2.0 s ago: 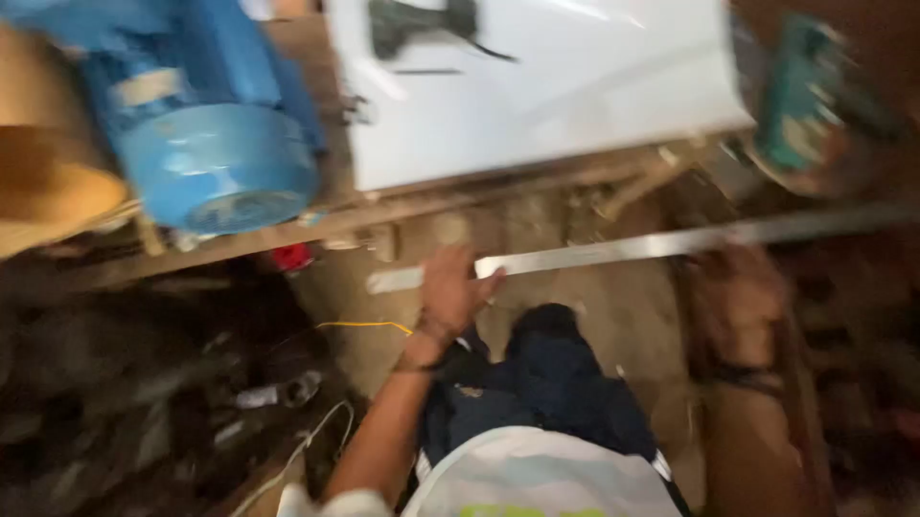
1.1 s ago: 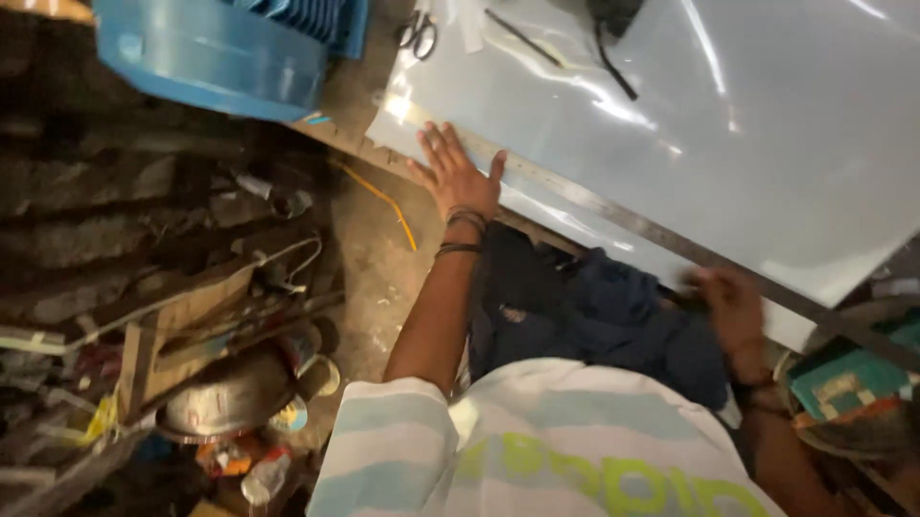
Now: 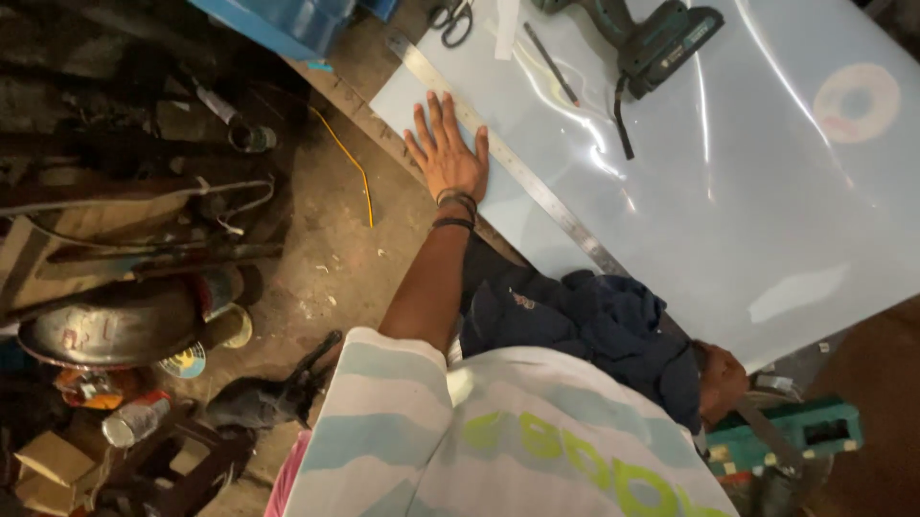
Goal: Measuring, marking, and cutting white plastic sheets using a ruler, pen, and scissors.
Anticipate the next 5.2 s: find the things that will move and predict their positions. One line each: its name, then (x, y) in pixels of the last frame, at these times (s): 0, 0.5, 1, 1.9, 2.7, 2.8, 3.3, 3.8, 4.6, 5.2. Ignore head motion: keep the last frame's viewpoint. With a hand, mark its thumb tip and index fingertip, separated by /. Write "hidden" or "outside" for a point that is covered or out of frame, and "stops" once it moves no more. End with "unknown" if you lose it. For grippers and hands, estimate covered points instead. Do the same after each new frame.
long steel ruler: (586, 241) (590, 241) (606, 262) (639, 285) (642, 293) (650, 297) (657, 300) (597, 258) (605, 262) (627, 282)
left hand: (484, 130)/(445, 95) (487, 128)/(452, 92) (491, 136)/(452, 104) (509, 163)/(467, 101) (507, 167)/(467, 105) (513, 165)/(470, 105) (521, 165)/(476, 104) (510, 165)/(454, 104) (516, 172)/(453, 103) (519, 172)/(457, 102)
right hand: (709, 347)/(720, 357) (716, 352)/(714, 352) (692, 351)/(698, 352) (727, 380)/(719, 388) (722, 385)/(712, 390) (728, 387)/(717, 394) (735, 388)/(720, 398) (700, 403)/(721, 392) (730, 390)/(715, 398) (720, 384)/(710, 392)

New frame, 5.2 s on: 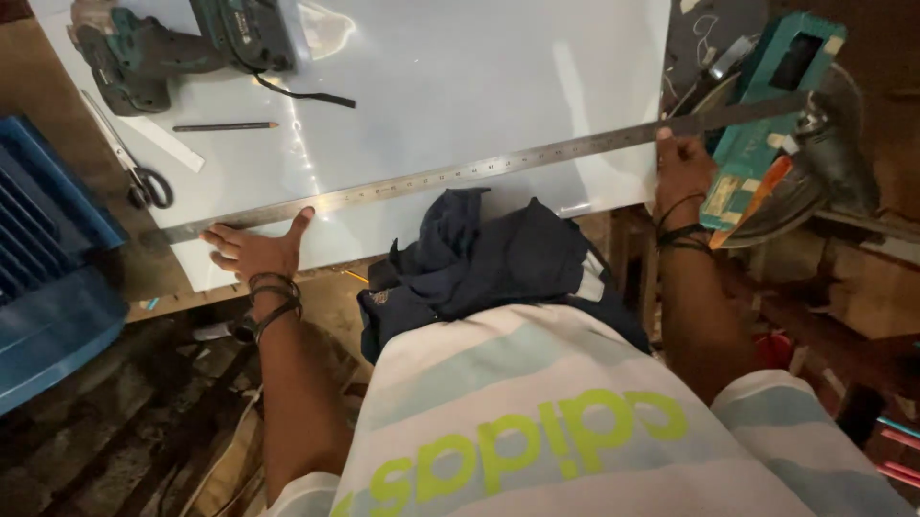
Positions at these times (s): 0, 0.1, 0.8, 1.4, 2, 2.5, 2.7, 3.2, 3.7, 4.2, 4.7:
long steel ruler: (482, 167) (481, 166) (485, 166) (364, 201) (346, 218) (329, 222) (328, 223) (330, 223) (362, 213) (409, 188) (421, 178)
black pencil: (226, 126) (226, 126) (226, 126) (226, 126) (169, 196) (151, 229) (145, 231) (166, 229) (253, 208) (487, 165) (691, 118)
left hand: (308, 206)/(212, 225) (308, 206)/(212, 225) (311, 210)/(212, 226) (306, 215)/(209, 232) (299, 214)/(206, 236) (282, 220)/(217, 233) (285, 220)/(213, 235) (291, 221)/(215, 233) (302, 211)/(220, 226) (314, 210)/(223, 225) (304, 205)/(204, 223)
right hand: (662, 131)/(665, 145) (664, 129)/(665, 142) (689, 140)/(700, 132) (253, 157)/(235, 129) (156, 221)/(137, 220) (134, 260)/(123, 259) (129, 264)/(119, 263) (152, 258)/(138, 259) (234, 238)/(226, 233) (463, 181)/(469, 164) (664, 126)/(674, 116)

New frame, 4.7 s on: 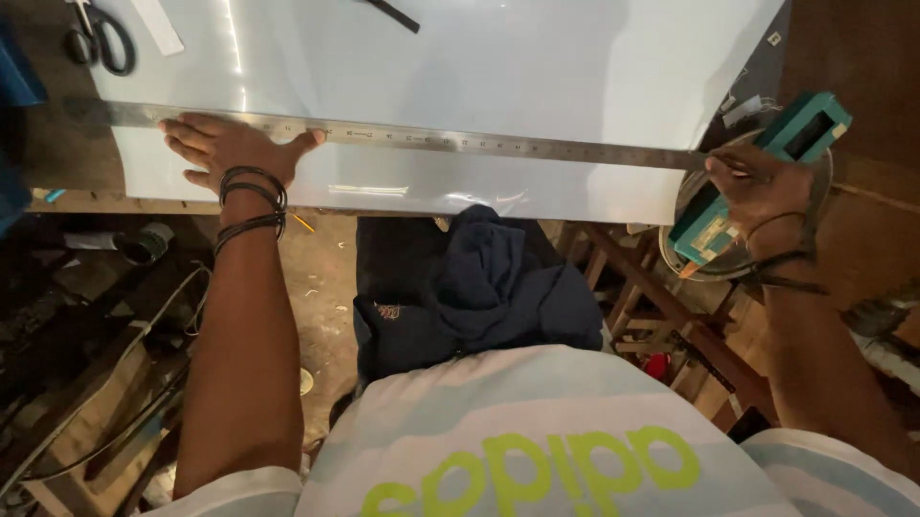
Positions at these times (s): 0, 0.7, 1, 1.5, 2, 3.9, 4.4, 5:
long steel ruler: (467, 142) (465, 141) (468, 144) (460, 145) (386, 136) hidden hidden outside
black pencil: (730, 164) (737, 168) (732, 178) (598, 161) (163, 116) hidden hidden (445, 73)
left hand: (319, 131)/(179, 115) (319, 130)/(182, 115) (322, 132)/(184, 117) (324, 135)/(195, 125) (311, 140)/(191, 129) (325, 187)/(242, 218) (321, 184)/(252, 209) (314, 187)/(301, 210)
right hand: (707, 165)/(718, 158) (717, 171)/(721, 163) (722, 172)/(721, 167) (577, 160)/(584, 145) (156, 128)/(156, 119) unknown

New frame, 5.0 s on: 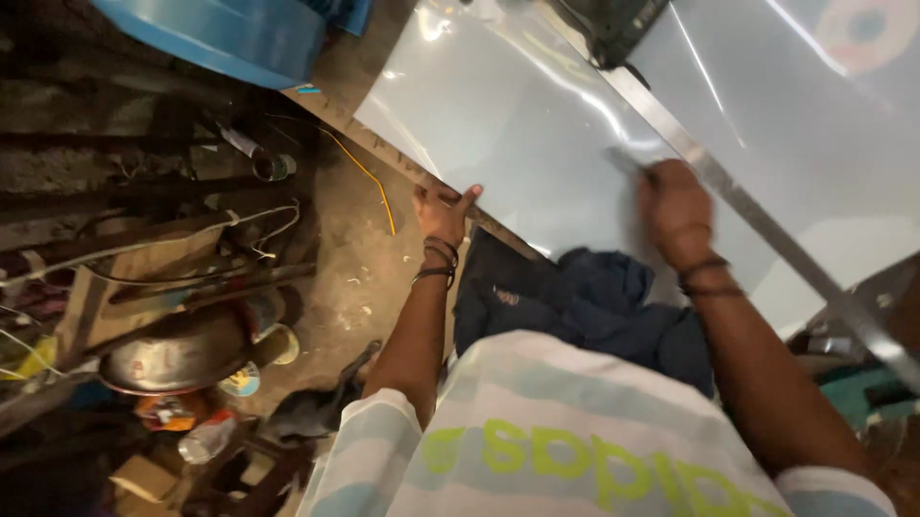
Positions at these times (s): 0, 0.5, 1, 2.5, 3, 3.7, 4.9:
large white plastic sheet: (690, 122) (690, 122) (690, 122) (665, 175) (665, 217) (643, 204) (708, 304)
black pencil: (632, 167) hidden hidden hidden (577, 90) (577, 90) hidden
black-handled scissors: (443, 8) (443, 8) hidden (683, 389) (818, 458) outside (801, 416)
left hand: (478, 189)/(453, 199) (474, 187)/(456, 205) (469, 179)/(456, 199) (530, 247)/(534, 226) (541, 251)/(531, 267) (533, 252)/(525, 266) (678, 368)/(658, 356)
right hand: (645, 184)/(653, 174) (492, 58)/(492, 38) (457, 6)/outside (665, 373)/(668, 363) (812, 453)/(810, 464) outside (821, 453)/(807, 439)

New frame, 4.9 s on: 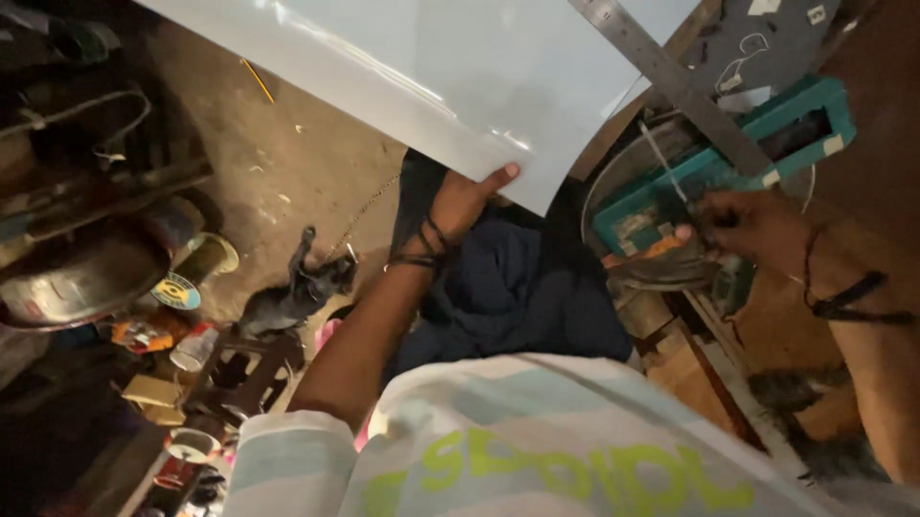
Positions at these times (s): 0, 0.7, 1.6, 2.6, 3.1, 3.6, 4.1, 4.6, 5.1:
large white plastic sheet: (482, 43) (482, 90) (478, 95) (498, 129) (505, 131) (530, 130) (526, 135) (522, 131) (516, 122)
black-handled scissors: (684, 198) (647, 208) (644, 202) (638, 199) (621, 182) (632, 184) (621, 183) (616, 183) (611, 182)
left hand: (510, 168)/(503, 162) (488, 179)/(490, 196) (517, 187)/(522, 171) (521, 195)/(523, 193) (519, 193)/(525, 190) (513, 189)/(529, 181) (518, 184)/(527, 179) (523, 184)/(529, 185) (524, 184)/(528, 188)
right hand: (706, 239)/(693, 226) (653, 250)/(673, 229) (637, 242)/(653, 229) (633, 229)/(676, 223) (622, 223)/(656, 223) (633, 226)/(647, 221) (619, 225)/(644, 220) (620, 225)/(630, 218) (616, 223)/(638, 216)

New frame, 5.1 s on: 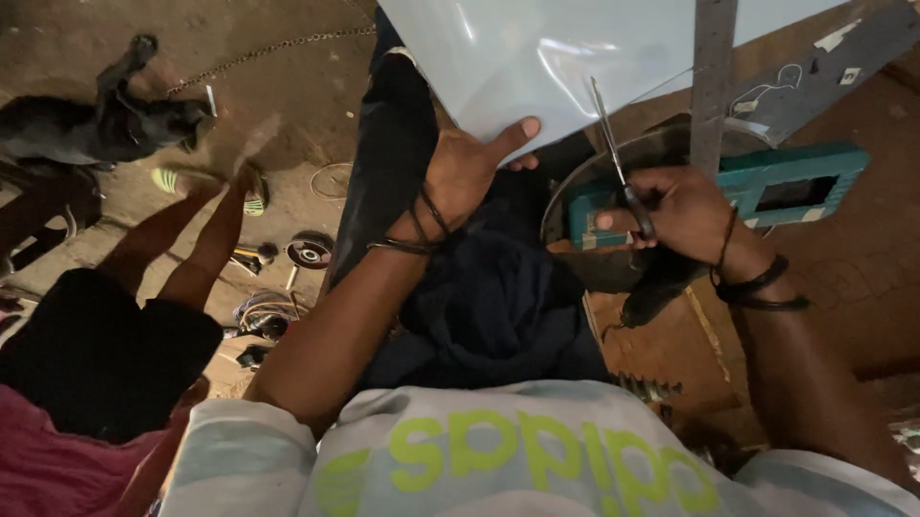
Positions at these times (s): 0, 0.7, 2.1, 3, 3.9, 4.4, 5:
large white plastic sheet: (553, 36) (554, 38) (513, 28) (501, 30) outside outside outside
black-handled scissors: (620, 172) (627, 169) (518, 179) (501, 159) (496, 159) stops
left hand: (530, 130)/(524, 135) (552, 121)/(523, 148) (411, 141)/(423, 144) (444, 136)/(465, 138) (447, 132)/(466, 136) (443, 133)/(466, 140) (409, 134)/(446, 132)
right hand: (605, 224)/(628, 225) (611, 215)/(623, 210) (499, 231)/(521, 228) (485, 211)/(502, 211) (483, 207)/(497, 205) (482, 206)/(499, 210) (473, 210)/(499, 215)

